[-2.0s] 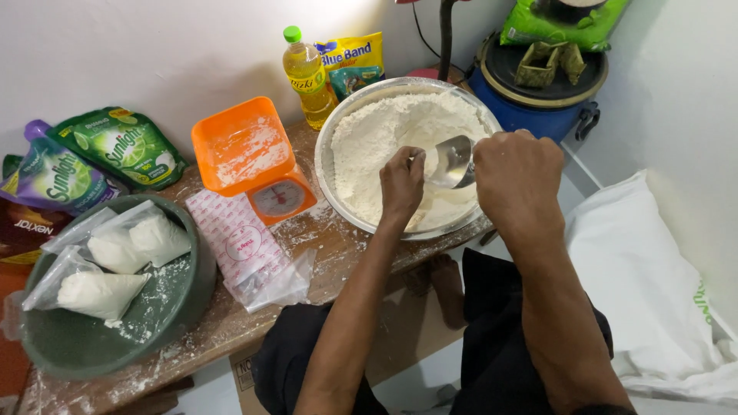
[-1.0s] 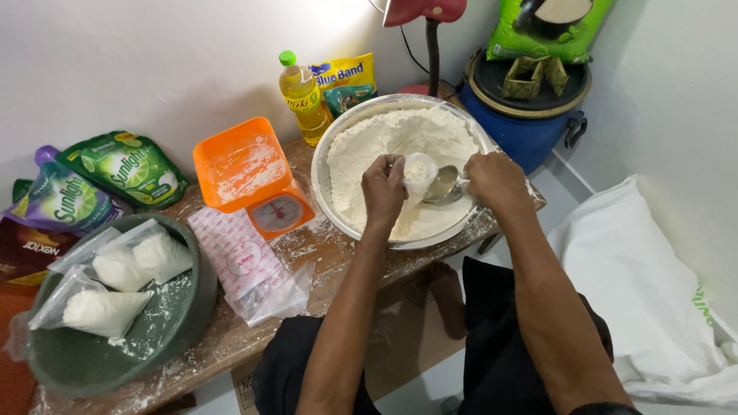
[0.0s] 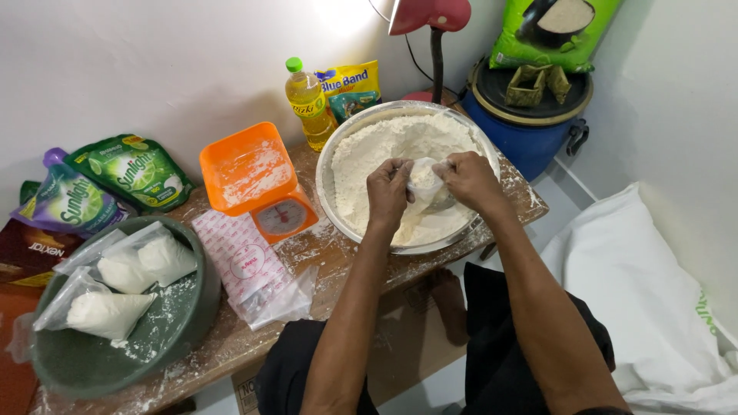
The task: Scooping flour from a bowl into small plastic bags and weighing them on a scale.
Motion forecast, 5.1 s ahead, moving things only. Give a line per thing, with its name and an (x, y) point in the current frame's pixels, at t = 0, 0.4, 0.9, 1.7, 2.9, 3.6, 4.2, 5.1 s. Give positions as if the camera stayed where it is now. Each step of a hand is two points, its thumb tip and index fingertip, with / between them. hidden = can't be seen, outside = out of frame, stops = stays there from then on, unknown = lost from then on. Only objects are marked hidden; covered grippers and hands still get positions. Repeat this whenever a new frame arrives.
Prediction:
small clear plastic bag of flour: (423, 183) (418, 177) (399, 168) (259, 156) (217, 177) stops
left hand: (409, 163)/(412, 164) (403, 179)/(397, 162) (373, 157)/(363, 144) (215, 147)/(204, 136) (137, 186)/(143, 184) (180, 270)/(180, 263) (176, 280)/(176, 273) (139, 216)/(148, 213)
right hand: (437, 174)/(443, 182) (437, 165)/(440, 169) (421, 153)/(420, 161) (273, 135)/(274, 147) (227, 160)/(238, 179) (292, 216)/(295, 227) (291, 218)/(296, 234) (245, 196)/(256, 211)

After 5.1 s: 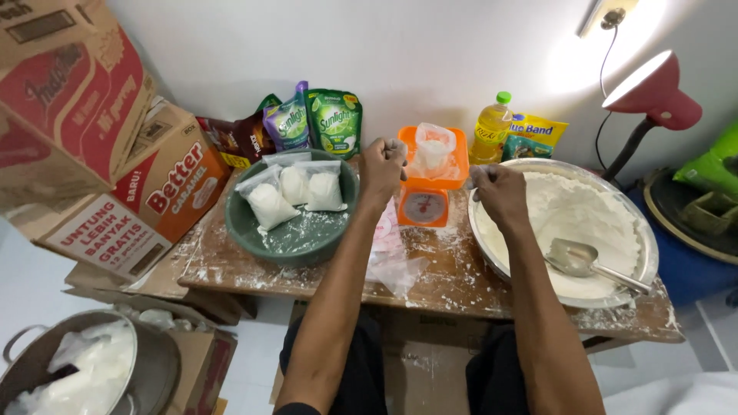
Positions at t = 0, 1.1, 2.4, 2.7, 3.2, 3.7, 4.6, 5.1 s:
metal scoop: (583, 263) (583, 263) (583, 263) (588, 263) (596, 262) (604, 262) (588, 264) (665, 261)
small clear plastic bag of flour: (434, 150) (437, 143) (557, 198) (595, 232) (606, 242) (594, 227) (592, 225) (596, 231)
left hand: (403, 149)/(403, 151) (424, 130)/(425, 139) (553, 178)/(550, 170) (595, 216)/(591, 213) (617, 219)/(610, 225) (600, 205)/(597, 210) (596, 203)/(593, 208) (596, 209)/(593, 214)
right hand: (473, 173)/(471, 188) (450, 134)/(451, 149) (591, 185)/(583, 202) (627, 223)/(620, 239) (630, 234)/(625, 248) (642, 268)/(638, 273) (625, 268)/(619, 273) (704, 285)/(703, 288)

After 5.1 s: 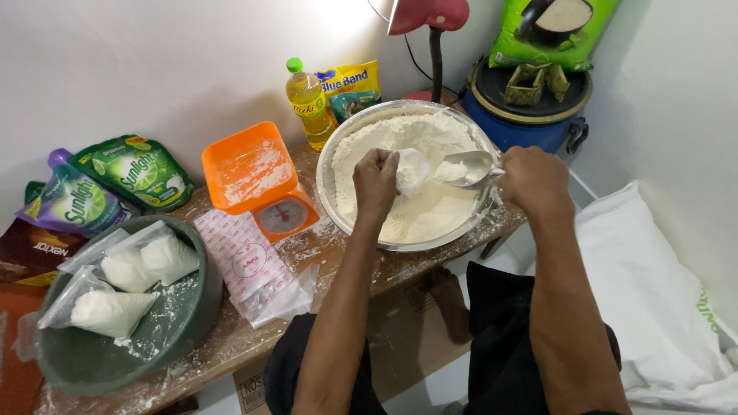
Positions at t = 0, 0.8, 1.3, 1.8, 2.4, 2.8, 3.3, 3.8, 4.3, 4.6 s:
metal scoop: (475, 169) (455, 170) (433, 166) (480, 167) (444, 189) (443, 193) (433, 196) stops
small clear plastic bag of flour: (411, 172) (425, 180) (420, 177) (420, 177) (420, 179) (421, 180) (418, 179) (418, 178) (416, 174) (407, 174)
left hand: (393, 155)/(395, 161) (409, 166)/(411, 172) (407, 165)/(408, 172) (405, 164)/(407, 166) (406, 160)/(409, 163) (409, 160)/(411, 162) (404, 157)/(406, 159) (388, 172)/(393, 157) (397, 158)/(389, 154) (384, 155)/(386, 155)
right hand: (506, 180)/(507, 182) (484, 153)/(487, 172) (454, 140)/(453, 163) (512, 155)/(513, 178) (468, 180)/(468, 191) (464, 185)/(466, 193) (429, 168)/(429, 170) (436, 170)/(439, 164) (431, 168)/(434, 165) (423, 155)/(426, 167)

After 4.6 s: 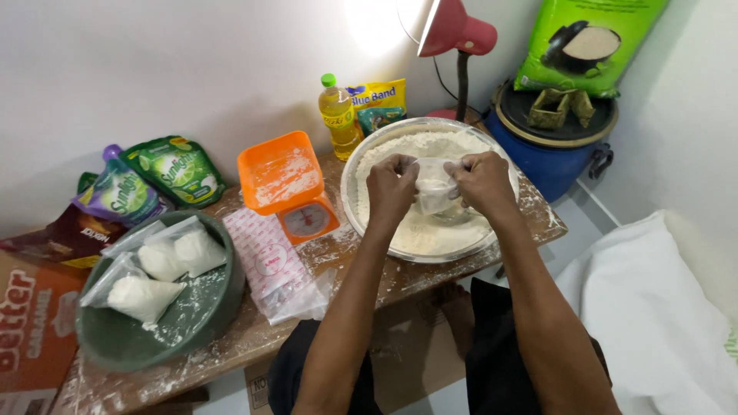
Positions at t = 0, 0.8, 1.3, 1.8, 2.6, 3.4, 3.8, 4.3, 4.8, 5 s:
small clear plastic bag of flour: (435, 187) (324, 170) (250, 166) (248, 176) (253, 175) (253, 175) (253, 175) (253, 175) (251, 172) (251, 169)
left hand: (415, 167)/(416, 167) (285, 156)/(284, 154) (203, 153)/(205, 156) (208, 162)/(210, 174) (190, 222)/(201, 228) (192, 249)/(202, 244) (192, 236)/(204, 236) (195, 200)/(205, 202) (211, 161)/(216, 170) (215, 163)/(217, 164)
right hand: (452, 169)/(454, 181) (328, 143)/(339, 147) (251, 141)/(263, 144) (240, 157)/(261, 163) (289, 197)/(307, 194) (308, 217)/(321, 214) (299, 211)/(313, 210) (277, 186)/(291, 188) (249, 148)/(273, 161) (250, 153)/(274, 165)

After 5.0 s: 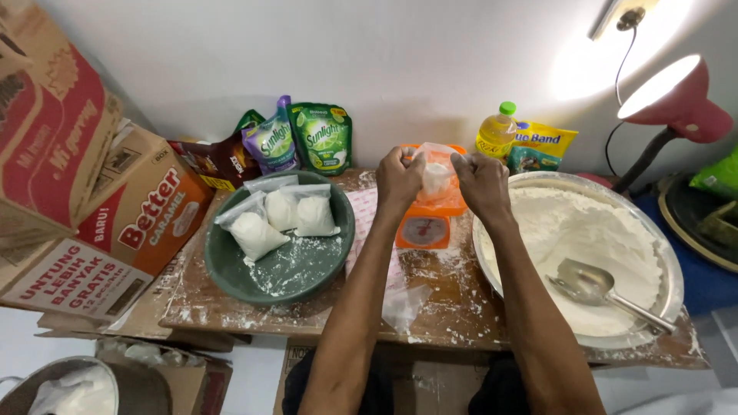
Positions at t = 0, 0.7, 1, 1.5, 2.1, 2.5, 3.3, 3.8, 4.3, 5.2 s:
metal scoop: (598, 288) (598, 288) (598, 288) (598, 288) (598, 288) (598, 288) (608, 291) (646, 301) (650, 312) (658, 287)
small clear plastic bag of flour: (436, 171) (438, 166) (449, 164) (516, 191) (609, 262) (624, 284) (607, 274) (597, 269) (601, 273) (599, 262)
left hand: (424, 157)/(417, 157) (427, 149)/(423, 159) (437, 145)/(434, 152) (509, 169)/(502, 178) (607, 246)/(601, 228) (643, 266)/(629, 263) (620, 255)/(617, 260) (607, 250)/(605, 253) (610, 253)/(608, 259) (611, 245)/(608, 248)
right hand: (453, 159)/(465, 176) (457, 162)/(454, 175) (474, 160)/(469, 174) (558, 184)/(549, 195) (657, 255)/(652, 276) (663, 276)/(660, 290) (657, 307)/(658, 311) (718, 307)/(708, 316) (713, 326)/(704, 309) (712, 315)/(707, 314)

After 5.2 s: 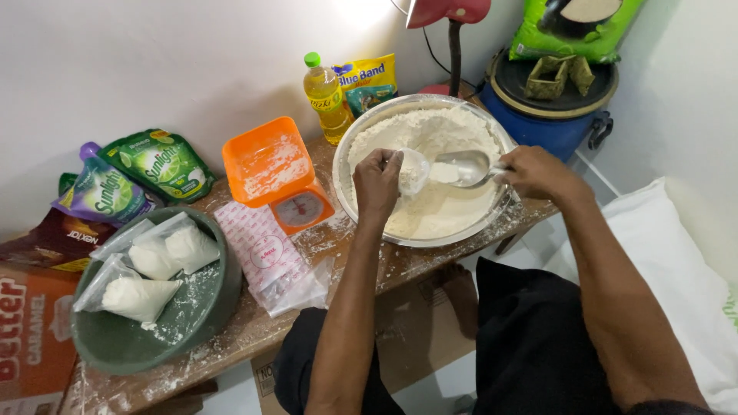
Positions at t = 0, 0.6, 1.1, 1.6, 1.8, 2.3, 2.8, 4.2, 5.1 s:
metal scoop: (473, 169) (496, 167) (470, 160) (493, 159) (471, 176) (465, 188) (448, 193) stops
small clear plastic bag of flour: (411, 174) (442, 180) (439, 175) (439, 177) (437, 177) (442, 181) (445, 182) (378, 178) (213, 161)
left hand: (399, 158)/(401, 160) (434, 162)/(434, 173) (433, 164)/(435, 168) (425, 162)/(427, 162) (424, 161)/(427, 161) (430, 160)/(432, 162) (438, 162)/(438, 162) (353, 153)/(355, 154) (173, 148)/(185, 148)
right hand: (501, 177)/(502, 177) (536, 171)/(542, 165) (504, 140)/(512, 173) (527, 146)/(526, 170) (495, 168)/(496, 184) (488, 183)/(491, 189) (454, 172)/(457, 176) (400, 149)/(401, 173) (226, 130)/(235, 149)

